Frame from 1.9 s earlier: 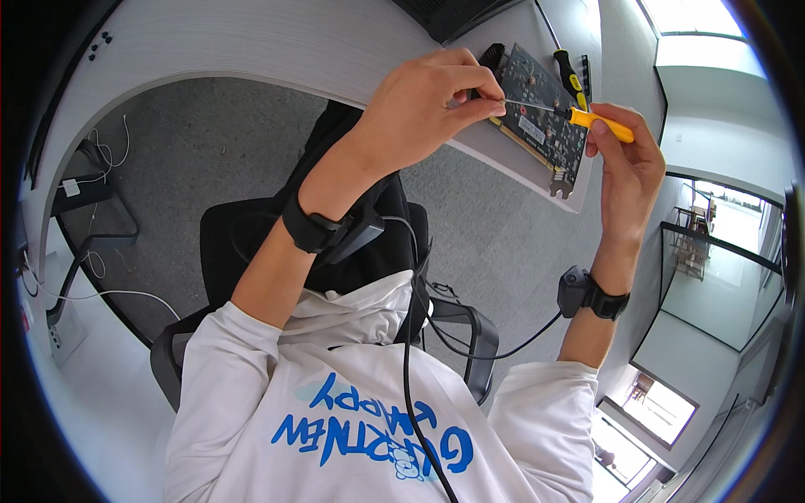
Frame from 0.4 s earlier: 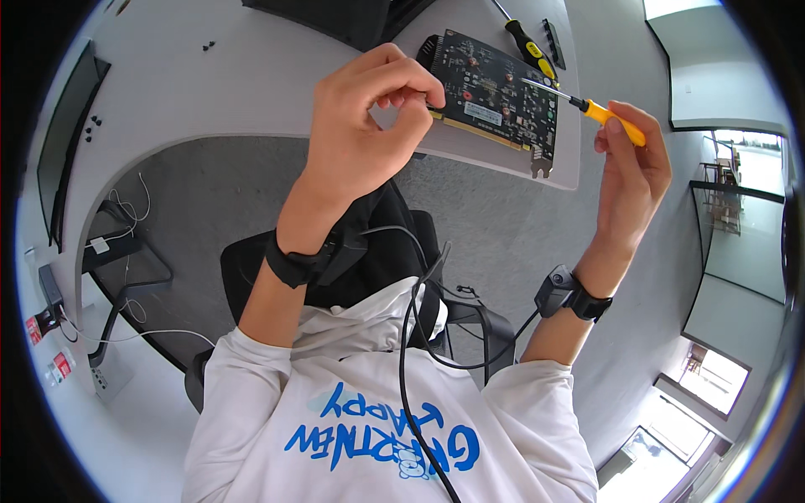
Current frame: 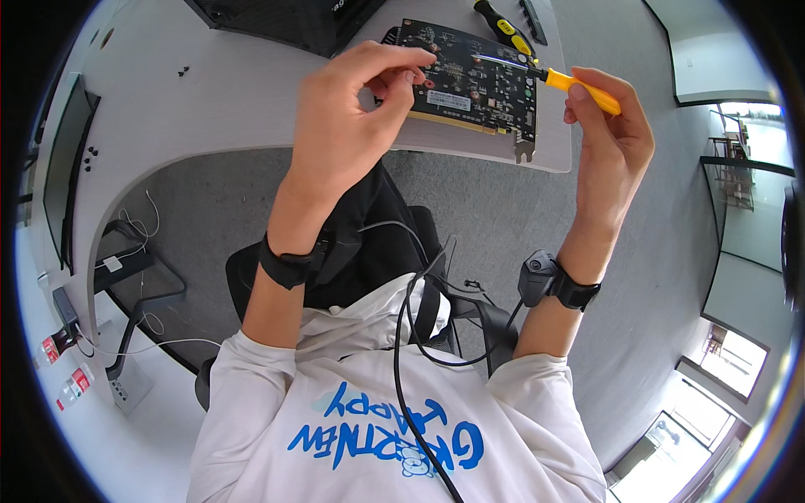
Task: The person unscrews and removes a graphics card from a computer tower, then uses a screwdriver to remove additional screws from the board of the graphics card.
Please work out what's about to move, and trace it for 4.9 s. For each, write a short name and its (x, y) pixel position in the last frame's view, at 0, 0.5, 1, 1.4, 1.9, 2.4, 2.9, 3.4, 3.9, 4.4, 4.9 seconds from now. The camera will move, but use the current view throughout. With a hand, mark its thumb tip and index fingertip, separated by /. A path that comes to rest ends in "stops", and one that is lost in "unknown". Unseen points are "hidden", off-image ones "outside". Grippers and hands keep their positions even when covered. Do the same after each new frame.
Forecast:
yellow-handled screwdriver: (557, 80) (570, 105) (590, 98) (615, 85) (569, 80) (545, 71) (547, 77) (542, 83) (544, 87) (527, 67) (536, 66)
left hand: (406, 74)/(429, 59) (361, 73)/(360, 67) (293, 81)/(289, 77) (260, 79)/(254, 76) (267, 75)/(264, 70) (269, 79)/(269, 66) (259, 84)/(263, 57) (260, 87)/(266, 60) (261, 85)/(267, 59) (264, 84)/(270, 59) (431, 98)/(423, 58)
right hand: (571, 89)/(571, 71) (585, 109)/(594, 91) (605, 89)/(615, 80) (668, 75)/(632, 64) (608, 55)/(586, 55) (566, 43)/(555, 49) (573, 50)/(564, 55) (569, 61)/(562, 66) (570, 66)/(564, 72) (525, 40)/(544, 58) (534, 39)/(548, 59)

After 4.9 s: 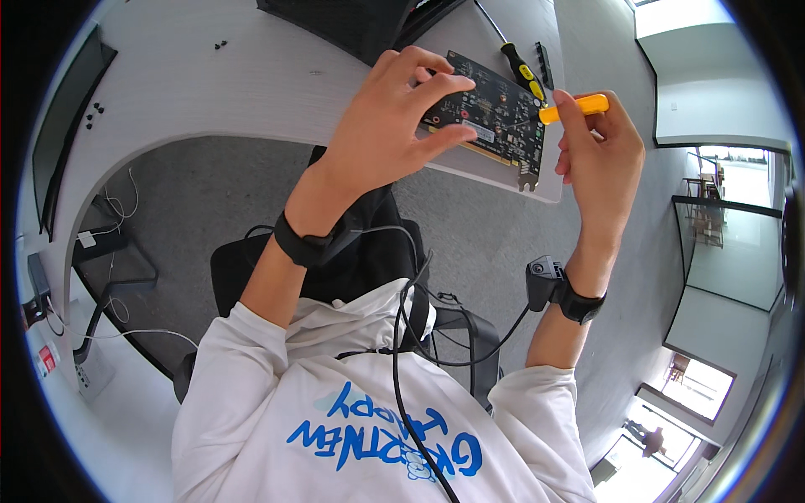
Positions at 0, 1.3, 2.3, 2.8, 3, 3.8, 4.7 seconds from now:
yellow-handled screwdriver: (553, 113) (550, 125) (551, 118) (555, 122) (549, 125) stops
left hand: (460, 125)/(462, 89) (463, 148)/(472, 100) (461, 148)/(470, 101) (461, 146)/(470, 101) (462, 146)/(470, 101) (461, 148)/(471, 101) (458, 152)/(469, 103)
right hand: (558, 92)/(563, 109) (562, 105)/(563, 103) (572, 95)/(578, 107) (576, 94)/(585, 92) (563, 97)/(573, 78) (553, 123)/(558, 94) (559, 98)/(563, 104)

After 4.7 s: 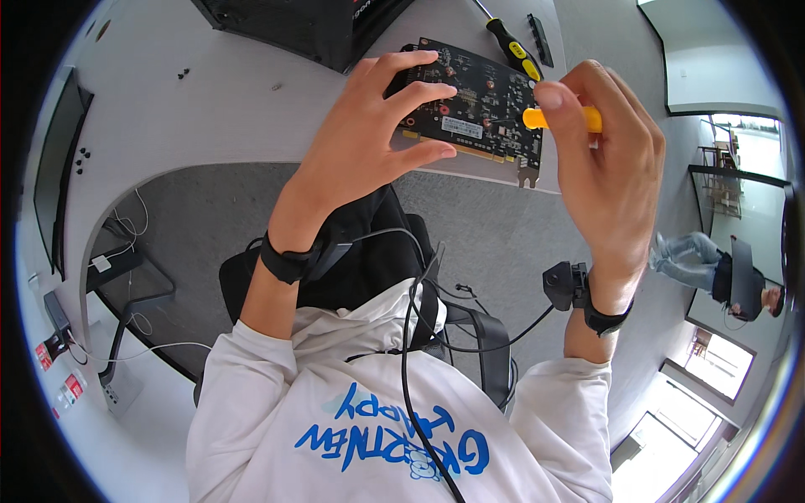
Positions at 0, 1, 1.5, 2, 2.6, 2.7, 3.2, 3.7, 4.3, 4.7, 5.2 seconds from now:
yellow-handled screwdriver: (536, 118) (543, 110) (537, 114) (542, 121) (545, 116) (546, 117) (540, 124) (561, 132) (569, 144) (564, 136) (556, 97)
small silver screw: (485, 123) (485, 123) (485, 123) (486, 125) (487, 123) (487, 122) (481, 121) (488, 110) (373, 104) (310, 103) hidden
right hand: (550, 83)/(557, 89) (562, 92)/(554, 57) (549, 88)/(548, 56) (553, 106)/(557, 82) (559, 96)/(560, 63) (559, 109)/(558, 68) (560, 128)/(553, 93) (578, 152)/(582, 120) (588, 163)/(592, 140) (580, 153)/(584, 132) (567, 103)/(582, 98)

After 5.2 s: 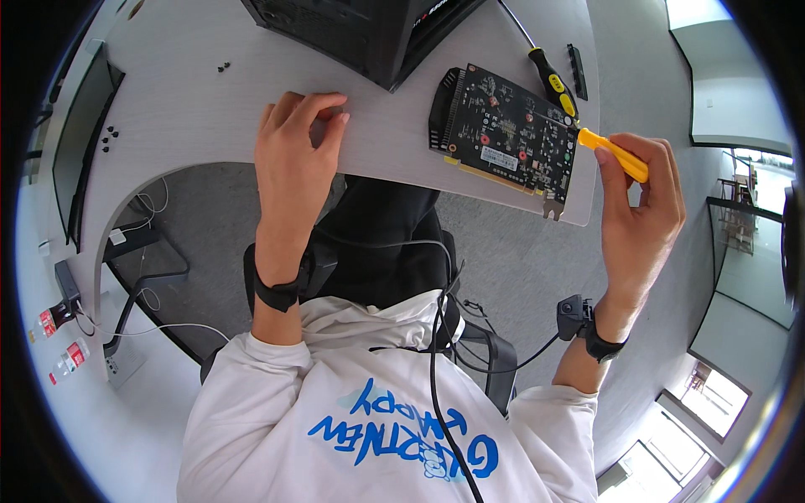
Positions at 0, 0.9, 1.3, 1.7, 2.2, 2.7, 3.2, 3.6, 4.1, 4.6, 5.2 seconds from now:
yellow-handled screwdriver: (590, 140) (579, 127) (584, 129) (580, 131) (581, 131) (580, 131) (567, 100) (570, 100) (577, 102) (570, 109) (575, 110)
left hand: (338, 118)/(339, 103) (337, 117)/(335, 108) (339, 117)/(337, 109) (341, 116)/(338, 109) (340, 117)/(337, 110) (340, 116)/(337, 109) (339, 113)/(339, 106) (341, 109)/(341, 102) (341, 111)/(341, 103) (426, 128)/(438, 123) (494, 136)/(501, 93)
right hand: (599, 146)/(614, 143) (588, 129)/(604, 125) (595, 134)/(608, 130) (591, 134)/(606, 130) (592, 136)/(605, 132) (589, 133)/(604, 130) (560, 72)/(592, 92) (573, 72)/(586, 80) (576, 66)/(588, 60) (569, 88)/(578, 53) (576, 95)/(582, 63)

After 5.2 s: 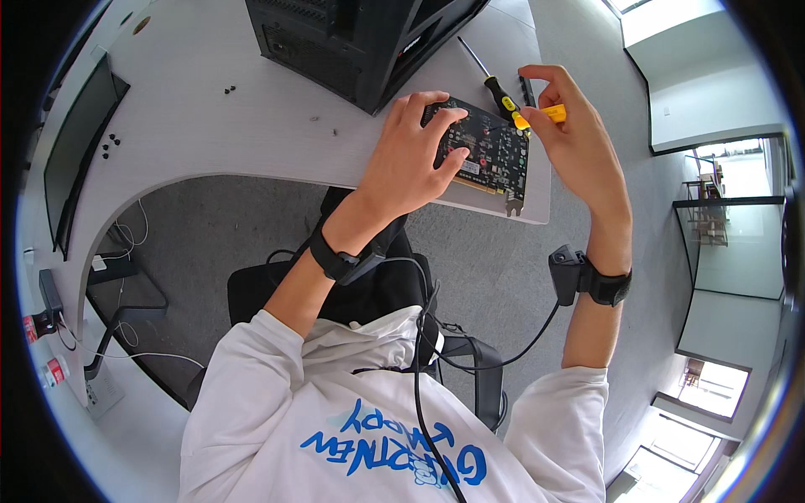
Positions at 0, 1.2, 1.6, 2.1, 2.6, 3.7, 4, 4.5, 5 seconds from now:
small silver screw: hidden hidden hidden hidden hidden hidden hidden (483, 124) (462, 127)
left hand: (459, 151)/(463, 115) (465, 155)/(467, 132) unknown
right hand: (523, 107)/(526, 81) (524, 105)/(538, 96) (520, 111)/(527, 89) (524, 110)/(530, 90) (529, 106)/(541, 93) (531, 99)/(544, 100) (533, 104)/(535, 89) (545, 114)/(543, 100) (537, 126)/(536, 110)

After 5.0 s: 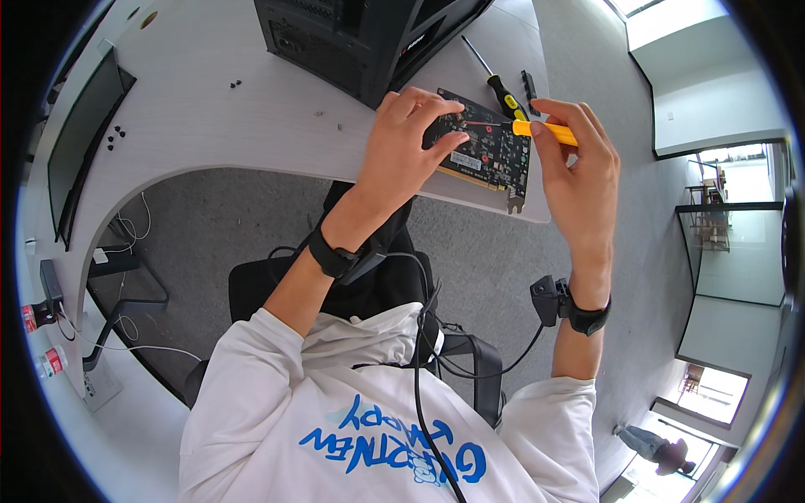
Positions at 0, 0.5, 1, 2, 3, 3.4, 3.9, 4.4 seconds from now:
yellow-handled screwdriver: (523, 128) (508, 133) (514, 130) (533, 122) (504, 105) (502, 103) (488, 98) (492, 94)
small silver screw: (464, 123) (413, 124) (313, 115) hidden (320, 110) stops
left hand: (457, 134)/(456, 108) (404, 129)/(407, 122) (306, 120)/(311, 113) (331, 125)/(337, 118) (464, 157)/(458, 115) stops
right hand: (538, 122)/(538, 107) (523, 129)/(522, 115) (527, 126)/(528, 112) (544, 115)/(561, 113) (508, 89)/(531, 94) (508, 84)/(529, 89) (485, 92)/(491, 85) (493, 68)/(502, 67)

